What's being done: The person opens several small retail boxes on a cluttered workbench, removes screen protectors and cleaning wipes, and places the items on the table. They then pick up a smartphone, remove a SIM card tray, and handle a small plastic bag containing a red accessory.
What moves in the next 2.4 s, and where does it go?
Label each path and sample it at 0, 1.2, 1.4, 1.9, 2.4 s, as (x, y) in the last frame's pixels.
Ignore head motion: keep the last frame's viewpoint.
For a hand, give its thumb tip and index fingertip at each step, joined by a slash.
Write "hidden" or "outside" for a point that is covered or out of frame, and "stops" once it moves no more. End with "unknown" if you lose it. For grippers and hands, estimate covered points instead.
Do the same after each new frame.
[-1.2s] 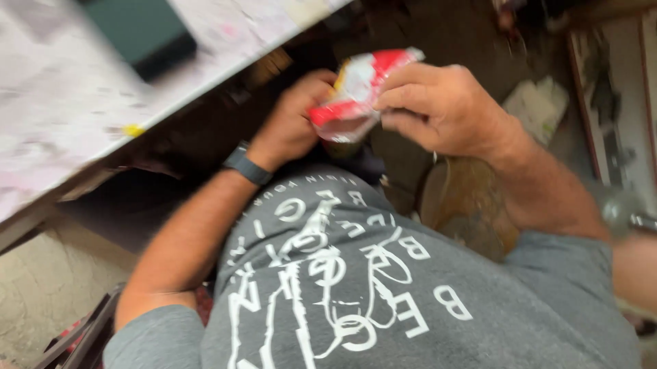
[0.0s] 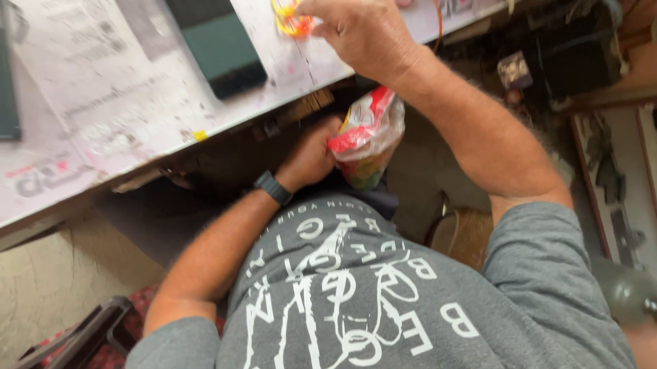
red and clear plastic bag: (368, 137) (388, 92) hidden hidden hidden
bunch of yellow and orange rubber bands: (293, 18) (283, 45) stops
black smartphone: (216, 41) (216, 41) (216, 41) (168, 76) (159, 69)
left hand: (343, 143)/(351, 134) (279, 203)/(270, 169) (234, 179)/(213, 150) (228, 146)/(197, 109) (211, 143)/(163, 101)
right hand: (316, 29)/(309, 13) (407, 43)/(411, 33) (392, 90)/(395, 78) (212, 114)/(220, 57) (209, 86)/(214, 73)

